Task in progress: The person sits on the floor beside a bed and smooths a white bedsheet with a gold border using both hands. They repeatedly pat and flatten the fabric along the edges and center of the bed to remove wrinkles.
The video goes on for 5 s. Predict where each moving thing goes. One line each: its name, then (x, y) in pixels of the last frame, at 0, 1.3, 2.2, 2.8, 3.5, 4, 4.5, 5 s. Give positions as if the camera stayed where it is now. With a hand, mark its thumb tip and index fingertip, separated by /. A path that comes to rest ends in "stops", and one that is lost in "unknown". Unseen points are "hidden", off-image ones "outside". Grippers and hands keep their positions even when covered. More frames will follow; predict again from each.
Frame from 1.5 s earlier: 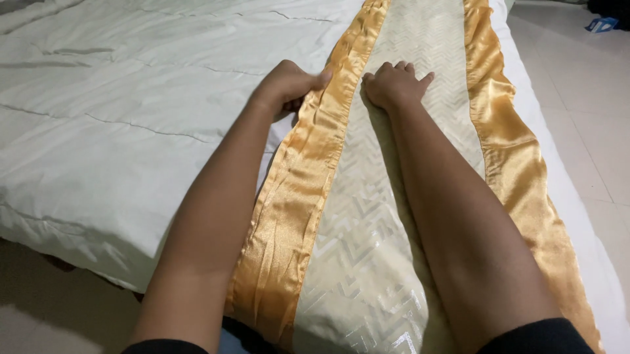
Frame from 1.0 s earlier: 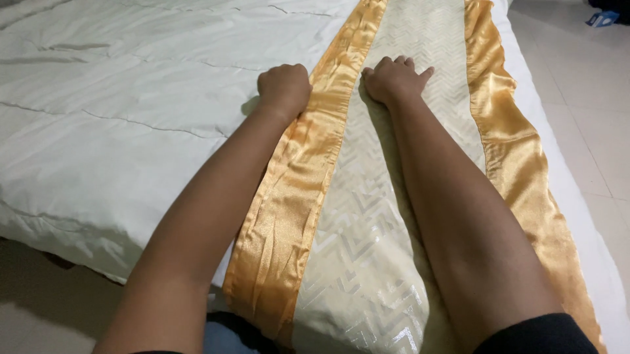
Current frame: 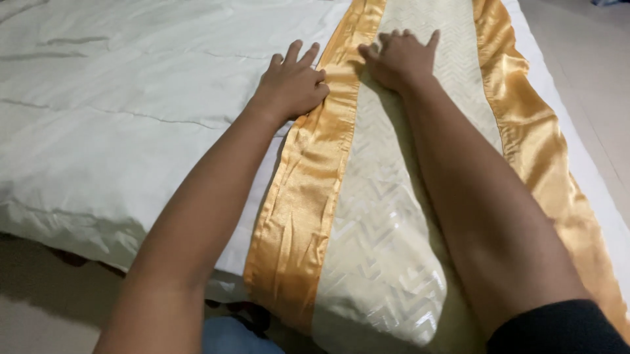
cream bed runner with gold satin border: (418, 157) (422, 138) (440, 129) (443, 133) (453, 128) (456, 127) (465, 130) (465, 133)
left hand: (322, 86)/(322, 77) (366, 60)/(347, 51) (446, 167)/(447, 119) (461, 194)/(456, 134) (462, 201)/(460, 137) (463, 203)/(463, 137) (450, 250)/(483, 164) (377, 155)/(373, 135)
right hand: (355, 54)/(375, 39) (512, 48)/(557, 42) (587, 77)/(592, 76) outside outside (606, 207)/(628, 152) (507, 219)/(544, 170) (499, 217)/(498, 177)

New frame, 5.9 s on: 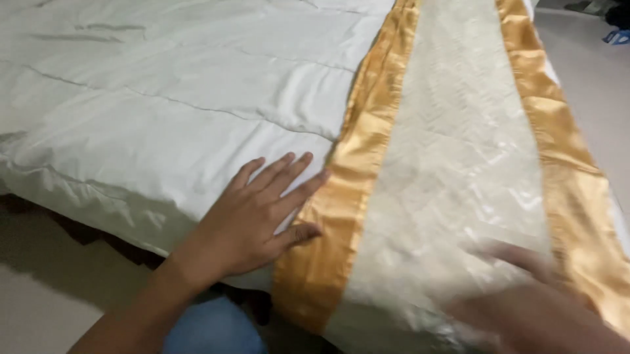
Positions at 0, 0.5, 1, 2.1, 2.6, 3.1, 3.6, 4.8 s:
white quilted bedsheet: (172, 103) (172, 103) (172, 103) (172, 103) (178, 110) (175, 109) (171, 111) (157, 116)
left hand: (319, 235)/(324, 174) (232, 248)/(258, 200) (224, 242)/(236, 179) (207, 222)/(218, 188) (203, 220)/(213, 195) (203, 227)/(214, 200) (197, 215)/(207, 178) (193, 214)/(204, 183)

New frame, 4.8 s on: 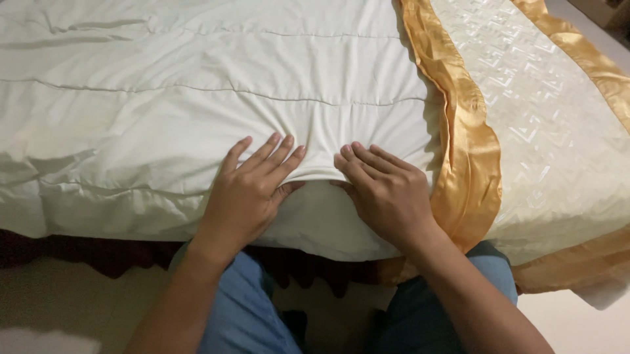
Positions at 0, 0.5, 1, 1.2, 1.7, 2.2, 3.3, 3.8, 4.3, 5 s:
white quilted bedsheet: (212, 91) (221, 96) (219, 96) (217, 98) (215, 99) (221, 98) (194, 100) (203, 106) (212, 105) (212, 105)
left hand: (300, 185)/(303, 147) (298, 192)/(305, 167) (305, 199)/(308, 179) (293, 175)/(288, 144) (282, 159)/(280, 155) (290, 178)/(291, 156) (195, 177)/(212, 167) (198, 182)/(213, 168) (209, 206)/(205, 131) (170, 214)/(180, 133)
right hand: (343, 177)/(339, 157) (356, 183)/(356, 177) (351, 182)/(357, 167) (337, 187)/(345, 143) (344, 170)/(345, 164) (330, 182)/(340, 165) (228, 169)/(242, 167) (225, 171)/(236, 164) (227, 178)/(235, 122) (194, 194)/(205, 136)

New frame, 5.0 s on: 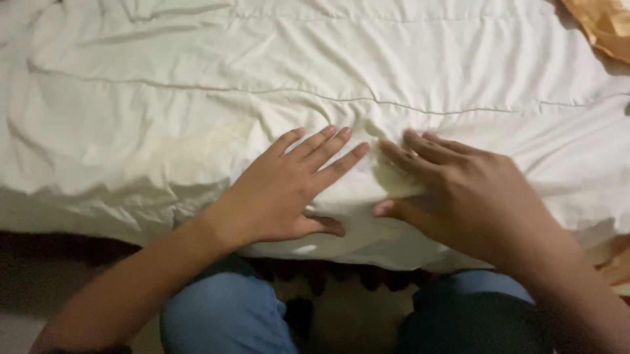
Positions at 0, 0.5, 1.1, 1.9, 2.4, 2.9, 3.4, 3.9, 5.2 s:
white quilted bedsheet: (310, 96) (278, 89) (271, 90) (277, 95) (279, 102) (278, 108) (275, 101) (275, 107) (264, 113)
left hand: (348, 237)/(362, 140) (299, 229)/(302, 114) (297, 195)/(300, 136) (298, 214)/(298, 131) (283, 179)/(294, 146) (292, 174)/(296, 160) (295, 219)/(298, 141) (253, 180)/(275, 144) (232, 183)/(248, 150)
right hand: (385, 213)/(390, 142) (296, 219)/(312, 118) (328, 179)/(323, 144) (318, 228)/(327, 132) (343, 182)/(332, 163) (346, 185)/(341, 184) (313, 222)/(318, 112) (344, 173)/(328, 147) (331, 179)/(322, 163)

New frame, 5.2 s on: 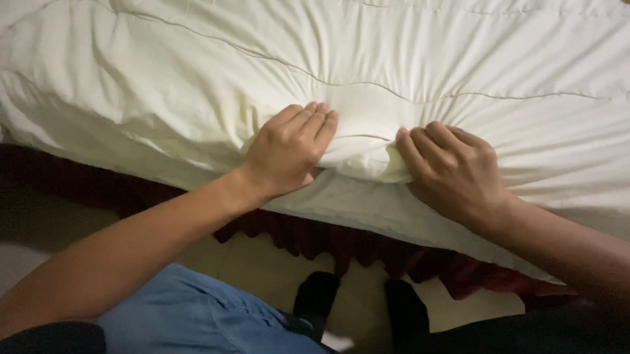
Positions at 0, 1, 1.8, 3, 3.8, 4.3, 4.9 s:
white quilted bedsheet: (325, 87) (328, 84) (375, 75) (397, 77) (393, 77) (408, 82) (453, 84)
left hand: (303, 145)/(329, 112) (280, 140)/(313, 111) (426, 209)/(472, 96) (474, 198)/(448, 134) (470, 113)/(470, 108) (483, 113)/(471, 116) (483, 119)/(481, 111)
right hand: (409, 153)/(405, 135) (376, 146)/(375, 129) (450, 199)/(480, 106) (542, 121)/(539, 106) (580, 102)/(577, 105) (589, 107)/(589, 113) (609, 114)/(614, 116)

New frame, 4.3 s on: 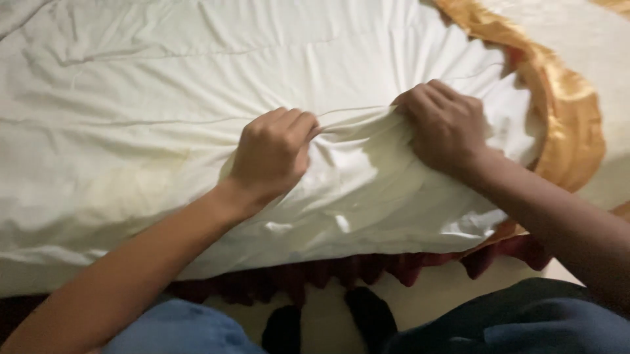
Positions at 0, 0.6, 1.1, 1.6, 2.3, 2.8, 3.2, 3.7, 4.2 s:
white quilted bedsheet: (251, 120) (282, 113) (279, 121) (275, 111) (269, 118) (266, 119) (264, 118) stops
left hand: (317, 130)/(310, 134) (317, 135)/(317, 128) (310, 131)/(309, 134) (333, 144)/(329, 131) (334, 144)/(319, 149) (332, 145)/(324, 138) (325, 149)/(324, 136) (350, 222)/(351, 130) (337, 235)/(343, 135)
right hand: (400, 102)/(403, 106) (407, 106)/(415, 106) (412, 94)/(429, 103) (408, 118)/(415, 113) (465, 70)/(450, 55) (484, 67)/(481, 70) (455, 95)/(450, 93) (382, 175)/(383, 158) (347, 197)/(361, 150)

